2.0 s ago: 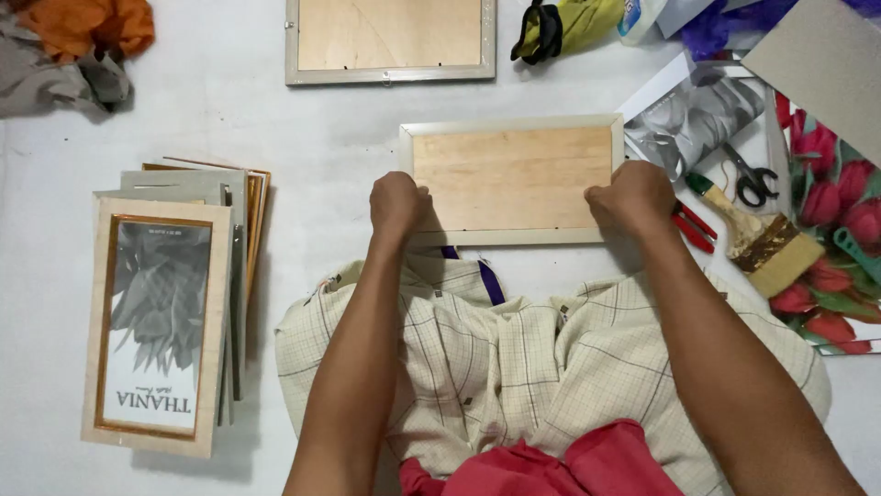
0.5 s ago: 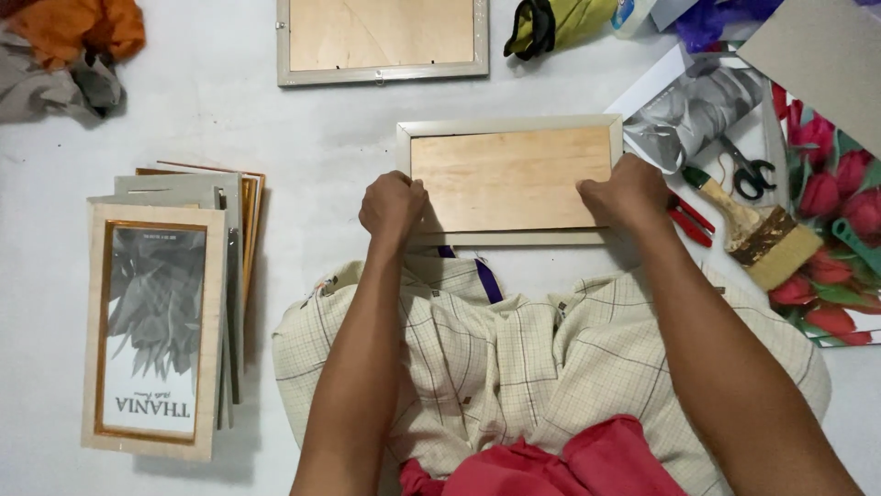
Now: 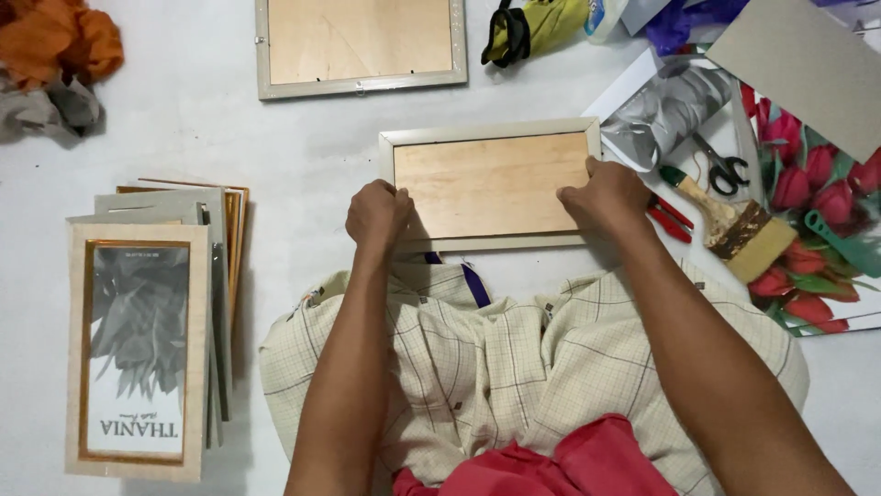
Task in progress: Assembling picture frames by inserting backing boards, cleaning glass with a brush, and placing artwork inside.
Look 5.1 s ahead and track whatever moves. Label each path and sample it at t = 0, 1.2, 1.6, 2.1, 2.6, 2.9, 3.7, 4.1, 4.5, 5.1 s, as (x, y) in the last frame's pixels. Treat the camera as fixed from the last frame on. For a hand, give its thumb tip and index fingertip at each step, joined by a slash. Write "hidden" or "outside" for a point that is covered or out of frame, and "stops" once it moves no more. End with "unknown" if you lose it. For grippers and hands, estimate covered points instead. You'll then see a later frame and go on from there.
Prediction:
beige rectangular picture frame: (491, 186) (492, 178) (479, 164) (479, 164) (472, 166) stops
plywood backing board: (491, 186) (492, 178) (480, 163) (480, 162) (473, 162) stops
left hand: (404, 196)/(396, 199) (443, 238)/(419, 175) (410, 220)/(388, 187) (460, 208)/(468, 181) (469, 212)/(479, 184) (472, 204)/(477, 181) (471, 203)/(475, 182) (461, 208)/(473, 194) (464, 202)/(464, 185) (465, 203)/(462, 185)
right hand: (569, 193)/(589, 164) (555, 227)/(578, 166) (551, 204)/(573, 153) (575, 188)/(576, 169) (581, 168)/(579, 162) (579, 166)/(580, 148) (581, 160)/(579, 158) (564, 169)/(562, 162) (534, 227)/(529, 214) (517, 221)/(521, 206)

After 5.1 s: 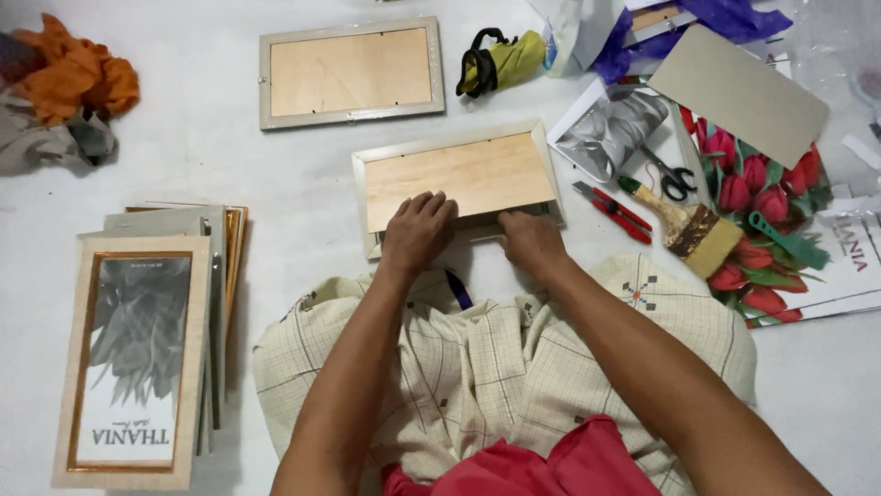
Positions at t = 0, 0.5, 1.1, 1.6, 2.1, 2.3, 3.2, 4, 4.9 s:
left hand: (453, 219)/(450, 203) (451, 222)/(449, 205) (414, 209)/(407, 186) (408, 266)/(406, 253) (418, 255)/(414, 250) (418, 253)/(411, 248) (417, 253)/(415, 242) (488, 256)/(486, 228) (489, 254)/(495, 231)
right hand: (503, 237)/(505, 224) (505, 237)/(506, 230) (515, 222)/(505, 213) (513, 217)/(502, 207) (515, 223)/(499, 192) (523, 223)/(502, 189) (525, 218)/(503, 187) (519, 219)/(504, 188) (525, 222)/(509, 197)

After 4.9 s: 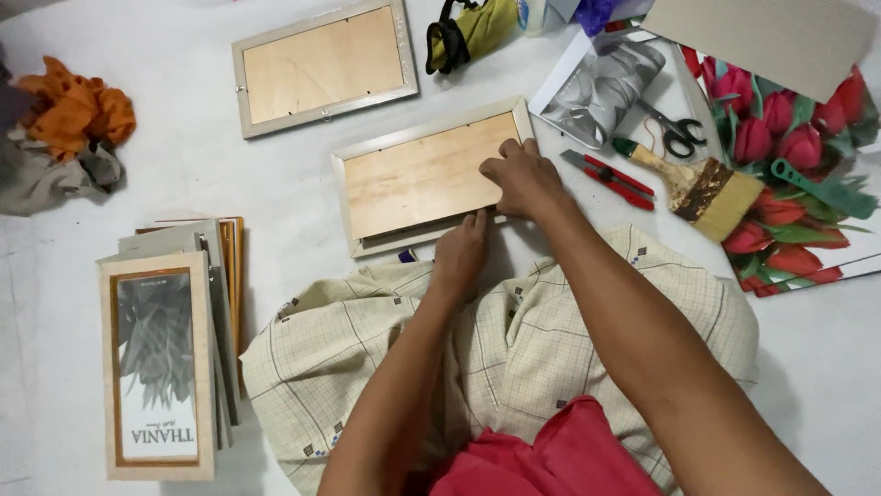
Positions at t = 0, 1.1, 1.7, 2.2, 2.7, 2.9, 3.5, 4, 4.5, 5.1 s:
left hand: (476, 237)/(480, 213) (382, 229)/(365, 195) (395, 234)/(368, 198) (400, 219)/(398, 193) (391, 212)/(391, 187) (390, 214)/(392, 190) (399, 224)/(402, 200) (398, 229)/(405, 204) (363, 219)/(363, 214) (368, 209)/(365, 202)
right hand: (505, 200)/(485, 176) (500, 207)/(493, 161) (497, 195)/(508, 141) (541, 154)/(550, 143) (549, 174)/(548, 153) (537, 161)/(544, 156) (530, 152)/(541, 151) (519, 191)/(524, 161) (513, 204)/(514, 162) (505, 206)/(506, 162)

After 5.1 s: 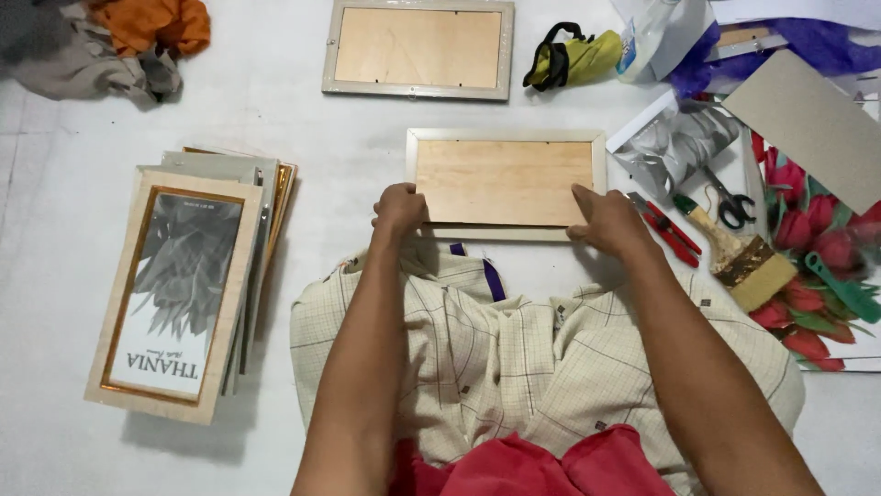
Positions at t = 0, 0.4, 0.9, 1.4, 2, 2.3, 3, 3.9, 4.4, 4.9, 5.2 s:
left hand: (422, 198)/(416, 189) (415, 196)/(410, 193) (413, 194)/(412, 191) (411, 198)/(397, 188) (401, 196)/(400, 194) (403, 197)/(402, 194) (442, 221)/(446, 196) (451, 222)/(452, 195) (461, 219)/(473, 199) (469, 228)/(474, 204) (485, 236)/(497, 206)
right hand: (569, 232)/(577, 191) (560, 232)/(559, 195) (563, 229)/(553, 192) (571, 196)/(564, 174) (568, 198)/(563, 174) (567, 201)/(561, 176) (566, 225)/(553, 196) (567, 224)/(562, 189) (561, 230)/(564, 187) (604, 203)/(590, 191) (592, 217)/(585, 202)

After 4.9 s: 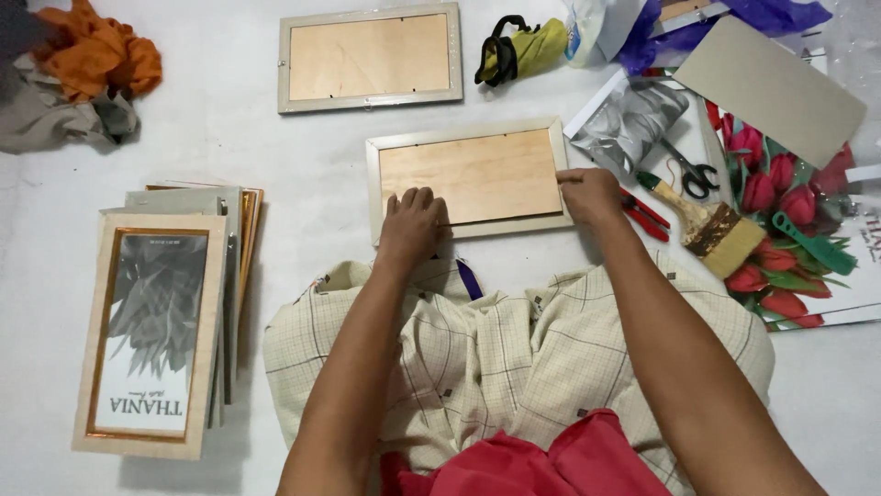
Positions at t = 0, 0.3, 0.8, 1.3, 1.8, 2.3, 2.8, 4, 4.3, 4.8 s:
beige rectangular picture frame: (469, 180) (462, 190) (460, 191) (462, 190) (461, 191) (462, 189) (463, 187) (494, 181) stops
plywood backing board: (469, 178) (461, 188) (459, 189) (460, 186) (458, 188) (459, 189) (460, 184) (495, 177) stops
left hand: (438, 229)/(439, 206) (455, 236)/(462, 205) (450, 232)/(471, 203) (455, 228)/(473, 200) (451, 232)/(472, 202) (453, 234)/(473, 205) (388, 209)/(346, 199) (446, 229)/(449, 204) stops
right hand: (568, 189)/(554, 179) (558, 205)/(551, 191) (550, 201)/(557, 189) (546, 190)/(559, 191) (548, 190)/(557, 187) (547, 198)/(560, 185) (519, 216)/(559, 169) (472, 249)/(477, 243) (477, 252)/(467, 232) (473, 245)/(464, 231)

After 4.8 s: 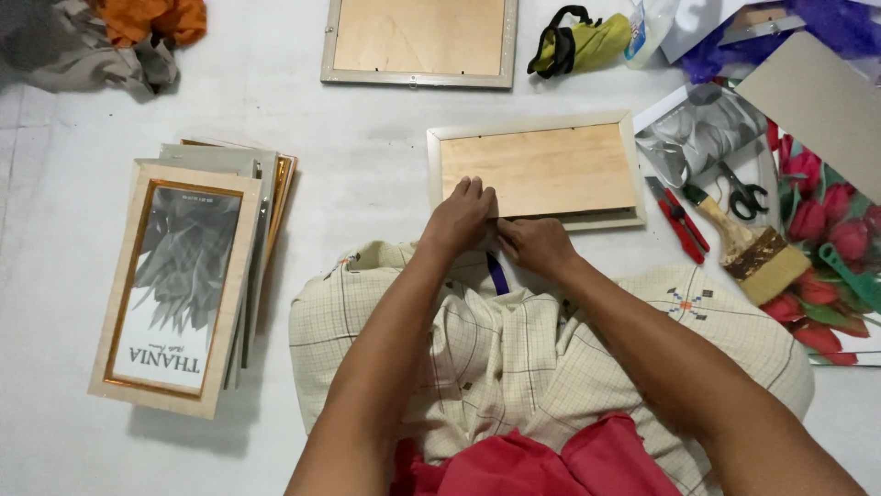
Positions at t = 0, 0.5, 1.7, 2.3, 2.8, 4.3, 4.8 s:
beige rectangular picture frame: (535, 175) (535, 173) (532, 172) (530, 168) (524, 172) stops
left hand: (477, 220)/(486, 194) (475, 222)/(484, 194) (438, 208)/(434, 183) (458, 228)/(431, 173) (456, 222)/(426, 172) (472, 213)/(480, 177) (472, 218)/(481, 170)
right hand: (501, 238)/(494, 222) (502, 228)/(505, 220) (524, 220)/(498, 200) (530, 218)/(511, 189) (598, 216)/(618, 182) (596, 214)/(626, 188) (571, 232)/(573, 239)

